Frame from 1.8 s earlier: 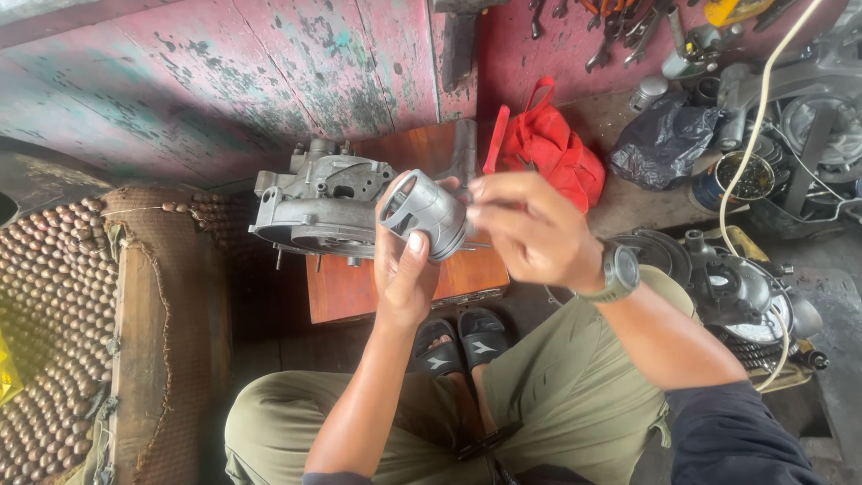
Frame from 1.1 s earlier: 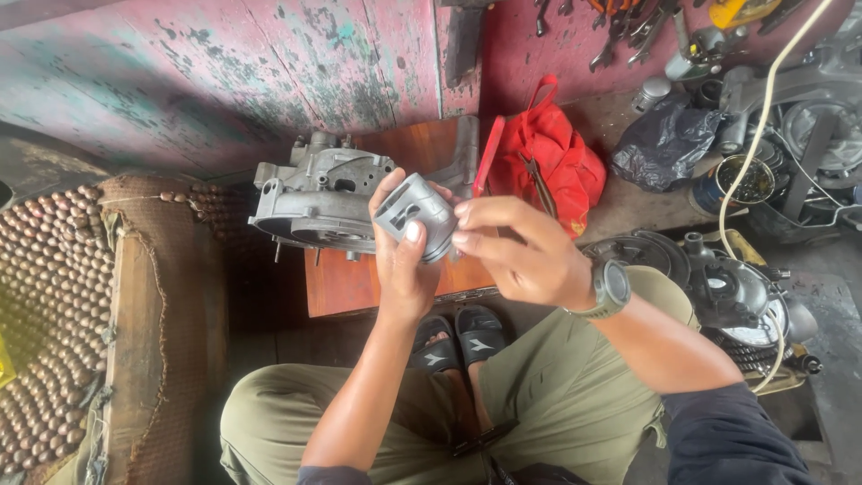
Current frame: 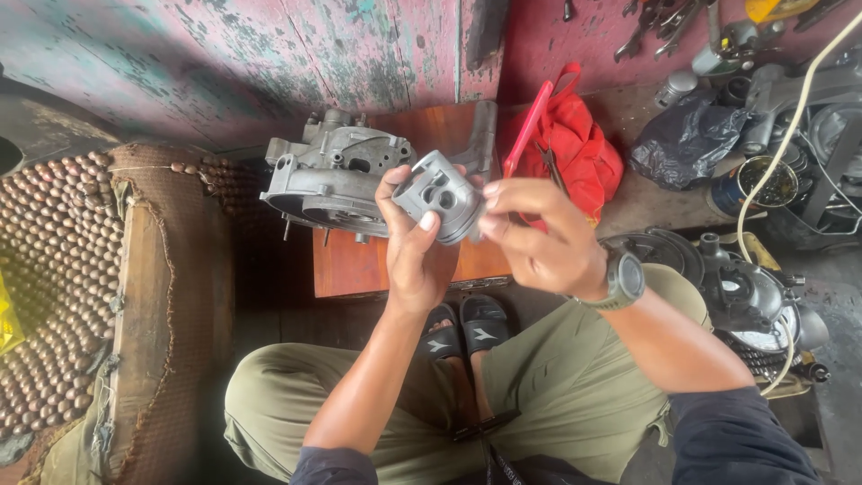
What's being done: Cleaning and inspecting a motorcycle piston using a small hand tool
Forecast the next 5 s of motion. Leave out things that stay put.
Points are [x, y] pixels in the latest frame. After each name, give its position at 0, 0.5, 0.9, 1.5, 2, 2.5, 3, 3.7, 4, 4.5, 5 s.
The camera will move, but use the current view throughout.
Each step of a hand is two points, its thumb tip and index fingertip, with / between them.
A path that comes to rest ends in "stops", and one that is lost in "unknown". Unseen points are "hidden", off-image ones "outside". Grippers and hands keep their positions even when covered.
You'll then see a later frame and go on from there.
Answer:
silver motorcycle piston: [439, 197] [441, 190] [437, 190] [439, 185] [434, 187] [435, 185] [436, 187] [456, 257] [449, 289] [483, 308] [454, 390]
red toothbrush: [525, 132] [522, 143] [520, 143] [535, 142] [532, 160] [537, 167] [547, 156] [575, 210] [603, 217] [664, 255] [638, 294]
left hand: [431, 219]/[406, 171] [445, 213]/[406, 171] [455, 217]/[411, 174] [462, 214]/[413, 173] [450, 211]/[407, 169] [455, 209]/[411, 169] [452, 208]/[413, 167] [458, 280]/[425, 246] [460, 323]/[406, 278] [501, 336]/[430, 260] [469, 404]/[442, 327]
right hand: [489, 214]/[477, 217] [489, 215]/[482, 216] [498, 193]/[497, 197] [481, 221]/[483, 222] [487, 212]/[484, 213] [487, 209]/[482, 211] [485, 211]/[479, 212] [521, 273]/[505, 277] [512, 282]/[513, 297] [556, 302]/[557, 321] [531, 350]/[531, 381]

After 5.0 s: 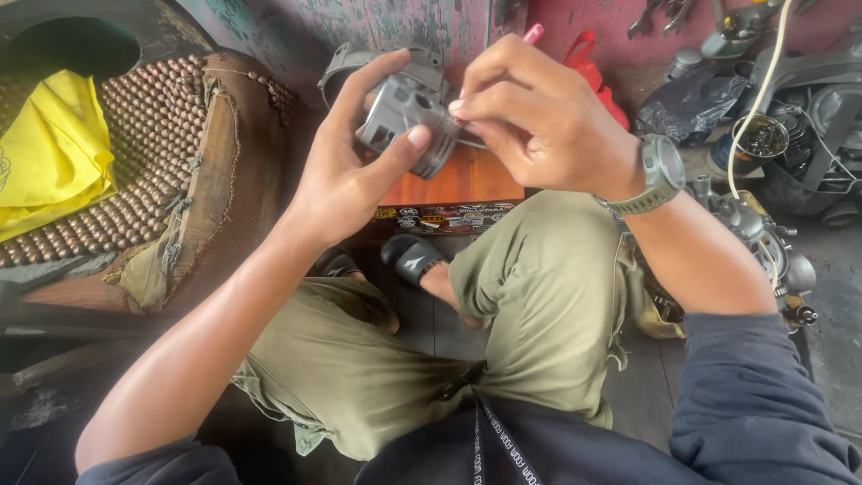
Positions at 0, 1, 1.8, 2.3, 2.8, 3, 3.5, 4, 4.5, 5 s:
silver motorcycle piston: [408, 125] [411, 134] [398, 142] [416, 137] [427, 155] [438, 157] [440, 118] [427, 74] [447, 20] [444, 17]
red toothbrush: [531, 38] [518, 26] hidden hidden hidden [497, 150] [552, 17] outside outside outside
left hand: [418, 142]/[402, 58] [423, 157]/[402, 82] [416, 177]/[386, 117] [427, 150]/[388, 146] [442, 183]/[414, 133] [450, 200]/[422, 111] [453, 163]/[420, 73] [437, 113]/[412, 31] [453, 50]/outside [451, 51]/outside

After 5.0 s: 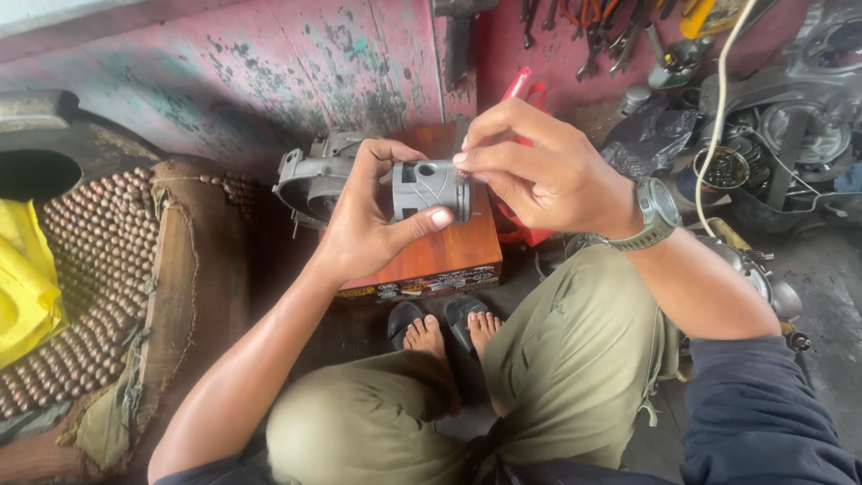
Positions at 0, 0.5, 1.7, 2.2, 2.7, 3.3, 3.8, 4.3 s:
silver motorcycle piston: [431, 190] [443, 190] [426, 145] [398, 139] [415, 146] [420, 150] [424, 139] [426, 136]
red toothbrush: [516, 88] [526, 87] [504, 46] [455, 29] [468, 50] [469, 66] stops
left hand: [444, 221]/[413, 161] [458, 225]/[421, 162] [436, 148]/[427, 109] [402, 118]/[400, 103] [419, 129]/[420, 115] [427, 136]/[428, 123] [431, 126]/[433, 111] [430, 125]/[432, 110]
right hand: [482, 166]/[467, 168] [492, 168]/[481, 167] [478, 124]/[466, 120] [440, 109]/[426, 106] [453, 115]/[440, 117] [461, 118]/[446, 124] [466, 111]/[453, 116] [467, 108]/[455, 111]

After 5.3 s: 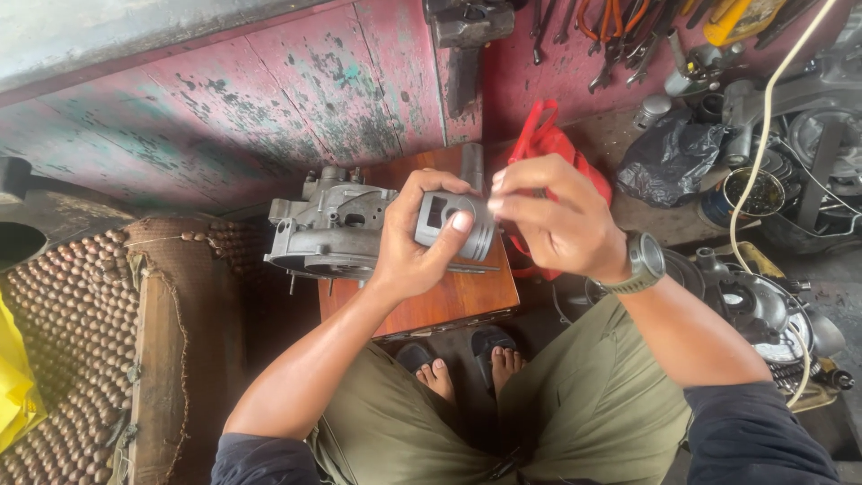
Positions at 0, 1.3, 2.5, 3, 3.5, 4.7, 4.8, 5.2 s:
silver motorcycle piston: [454, 224] [456, 231] [470, 229] [465, 221] [464, 212] stops
red toothbrush: [524, 136] [525, 135] [539, 139] [535, 135] [545, 128] [526, 150] [533, 141] [534, 138]
left hand: [461, 214]/[461, 189] [463, 222]/[464, 196] [477, 226]/[473, 190] [480, 228]/[468, 179] [470, 214]/[463, 146] [462, 229]/[464, 160] [466, 230]/[464, 158] [466, 225]/[456, 154]
right hand: [508, 197]/[492, 205] [508, 203]/[488, 214] [524, 192]/[504, 201] [519, 195]/[499, 205] [517, 203]/[495, 210] [518, 219]/[501, 197] [518, 226]/[499, 203] [523, 218]/[504, 191]

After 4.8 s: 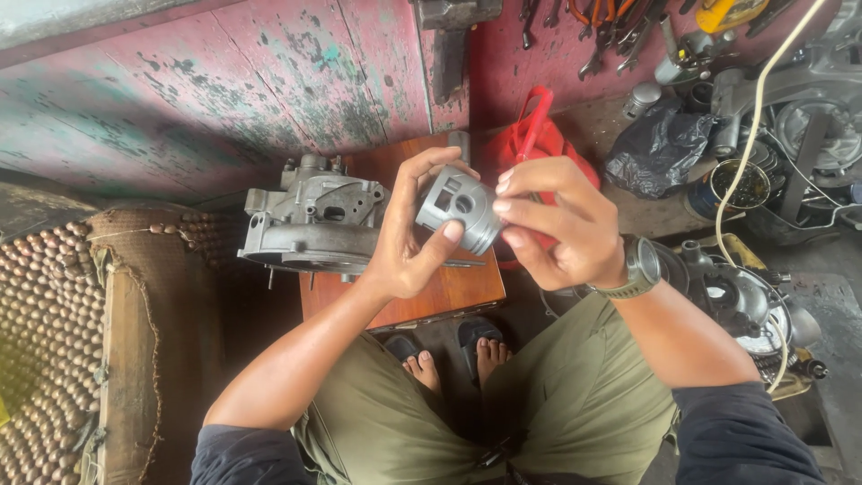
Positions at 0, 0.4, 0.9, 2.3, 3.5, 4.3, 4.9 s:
red toothbrush: [531, 132] [531, 128] [540, 118] [531, 131] [541, 111] [545, 117] [553, 113]
left hand: [458, 226]/[456, 148] [458, 221]/[448, 144] [456, 221]/[447, 141] [457, 222]/[445, 144] [458, 223]/[446, 146] [460, 222]/[449, 143] [445, 214]/[453, 153]
right hand: [513, 223]/[494, 198] [519, 214]/[499, 185] [514, 222]/[496, 188] [514, 231]/[493, 198] [504, 237]/[486, 214] [510, 230]/[486, 210] [512, 216]/[486, 199]

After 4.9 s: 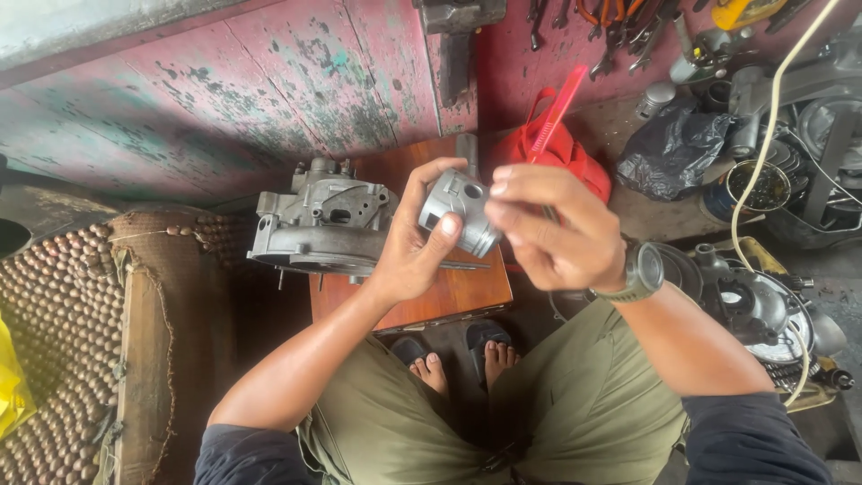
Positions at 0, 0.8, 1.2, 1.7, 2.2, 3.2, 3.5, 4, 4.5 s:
silver motorcycle piston: [462, 213] [464, 210] [463, 204] [458, 208] [455, 207] [451, 202] stops
red toothbrush: [555, 117] [554, 116] [529, 138] [543, 129] [543, 120] [527, 136] [529, 133] [527, 135] [525, 140]
left hand: [448, 218]/[457, 157] [457, 228]/[458, 159] [449, 223]/[449, 144] [452, 224]/[458, 153] [450, 223]/[458, 152] [437, 218]/[451, 147] stops
right hand: [514, 219]/[488, 202] [513, 200]/[492, 201] [519, 189]/[501, 192] [512, 197]/[488, 207] [505, 205]/[487, 216] [510, 196]/[491, 202] [511, 199]/[489, 208] [511, 198]/[490, 203] [511, 190]/[492, 194]

